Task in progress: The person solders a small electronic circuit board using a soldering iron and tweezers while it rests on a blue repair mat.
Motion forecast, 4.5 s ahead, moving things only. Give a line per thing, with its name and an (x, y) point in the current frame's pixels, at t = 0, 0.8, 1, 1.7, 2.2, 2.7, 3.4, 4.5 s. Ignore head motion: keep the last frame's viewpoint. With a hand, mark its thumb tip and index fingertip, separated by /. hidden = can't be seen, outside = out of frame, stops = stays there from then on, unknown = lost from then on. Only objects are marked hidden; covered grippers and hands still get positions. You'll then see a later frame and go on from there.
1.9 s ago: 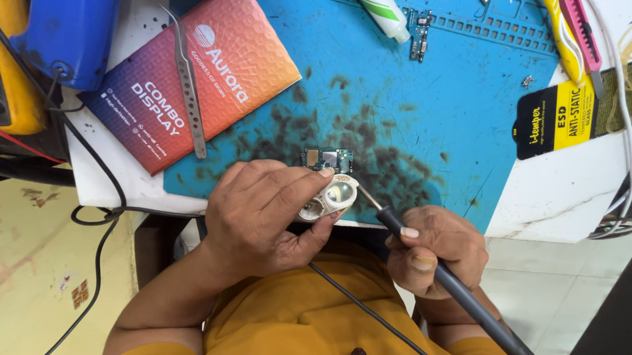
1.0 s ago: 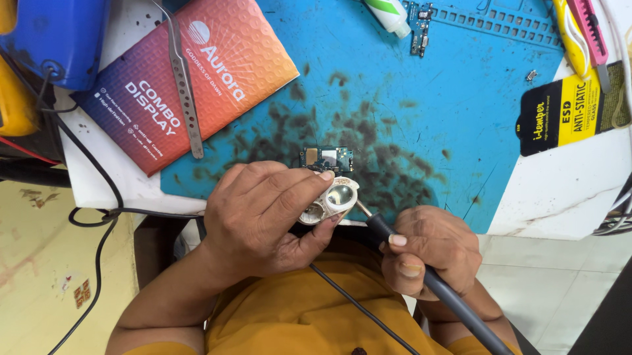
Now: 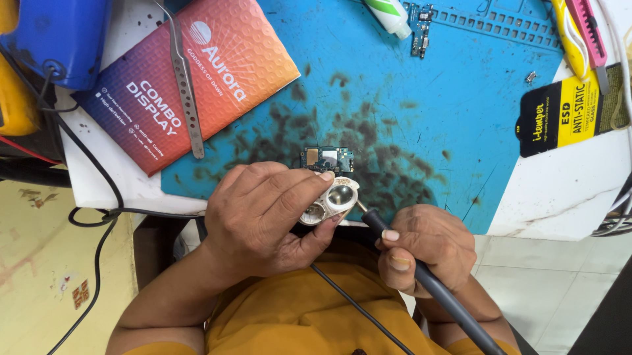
black and grey soldering iron: (409, 257) (410, 258) (409, 257) (408, 257) (402, 228) (394, 213) (420, 193) (411, 218)
white double-lens magnifying loupe: (328, 200) (329, 201) (328, 202) (328, 202) (282, 137) (248, 110) (263, 108) (263, 108)
left hand: (333, 208)/(327, 175) (331, 209)/(327, 175) (331, 209)/(327, 176) (330, 209)/(326, 175) (287, 149)/(272, 106) (313, 205)/(304, 147) (346, 315)/(324, 300) (339, 297)/(326, 276)
right hand: (391, 239)/(398, 233) (389, 239)/(398, 233) (388, 239)/(398, 233) (386, 239)/(398, 236) (384, 214)/(396, 196) (370, 197)/(387, 179) (396, 180)/(420, 168) (390, 230)/(412, 204)

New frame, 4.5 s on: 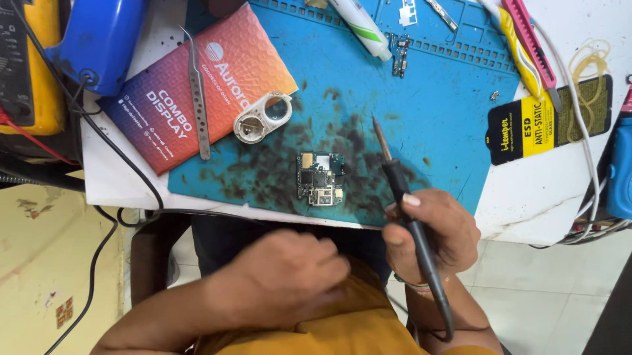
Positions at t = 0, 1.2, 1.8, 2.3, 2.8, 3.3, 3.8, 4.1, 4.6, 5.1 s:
black and grey soldering iron: (409, 211) (425, 225) (415, 221) stops
green phone circuit board: (321, 178) (329, 159) stops
left hand: (339, 294)/(327, 274) (324, 196)/(326, 167) (328, 192)/(327, 163) stops
right hand: (390, 223)/(410, 199) (418, 217)/(421, 206) (403, 210)/(409, 203) stops

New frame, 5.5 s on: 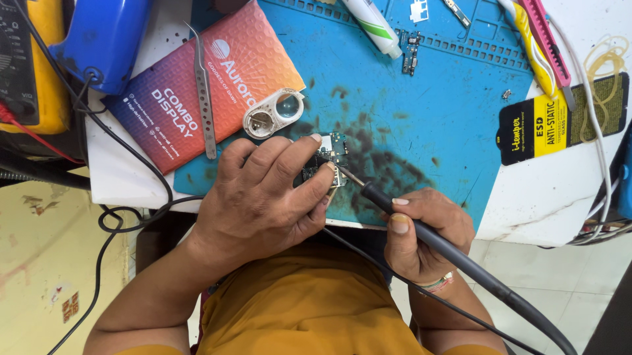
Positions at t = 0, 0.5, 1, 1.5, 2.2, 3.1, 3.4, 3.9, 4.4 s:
black and grey soldering iron: (410, 223) (411, 222) (411, 221) (411, 222) (410, 221) (417, 224) (421, 231) (414, 231) (412, 229)
green phone circuit board: (324, 160) (325, 159) (324, 159) (324, 158) (324, 159) (325, 161) (325, 173) stops
left hand: (326, 194)/(325, 167) (326, 193)/(325, 167) (326, 194)/(327, 166) (326, 196)/(326, 167) (325, 194)/(326, 167) (326, 196)/(322, 147) (324, 206)/(321, 165) (325, 201)/(323, 178) (324, 202)/(323, 180)
right hand: (398, 210)/(407, 204) (399, 210)/(408, 204) (398, 210)/(406, 202) (399, 208)/(406, 201) (398, 208)/(406, 202) (406, 214)/(412, 203) (415, 223)/(415, 212) (405, 217)/(408, 211) (400, 216)/(407, 211)

